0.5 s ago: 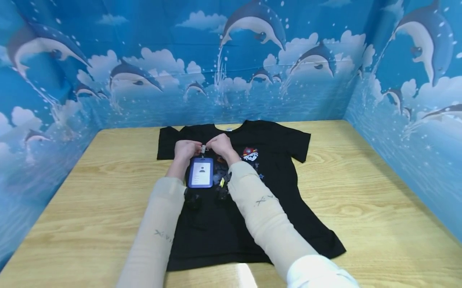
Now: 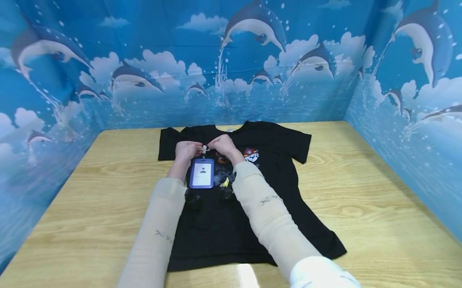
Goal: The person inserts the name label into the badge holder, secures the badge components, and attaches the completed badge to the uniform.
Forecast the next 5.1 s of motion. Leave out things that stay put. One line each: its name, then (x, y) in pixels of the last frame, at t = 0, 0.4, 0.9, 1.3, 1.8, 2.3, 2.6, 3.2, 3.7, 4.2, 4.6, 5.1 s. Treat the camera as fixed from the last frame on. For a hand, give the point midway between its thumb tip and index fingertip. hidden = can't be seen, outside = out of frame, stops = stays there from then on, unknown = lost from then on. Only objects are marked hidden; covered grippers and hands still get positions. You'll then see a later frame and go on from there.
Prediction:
blue ID badge holder with clip: (202, 174) (202, 173) (202, 173) (202, 173) (205, 172) (205, 171) (206, 171) (209, 171) stops

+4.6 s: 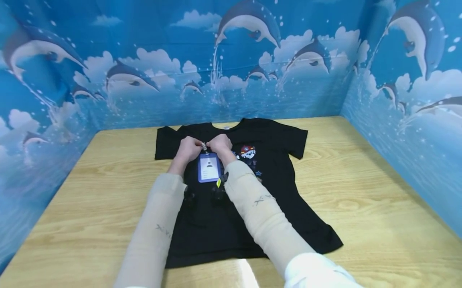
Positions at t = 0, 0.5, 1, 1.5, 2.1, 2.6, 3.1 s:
left hand: (201, 147) (201, 146) (201, 146) (200, 145) (192, 143) (188, 144) (189, 152)
right hand: (207, 145) (208, 145) (207, 145) (207, 145) (217, 133) (237, 130) (258, 145)

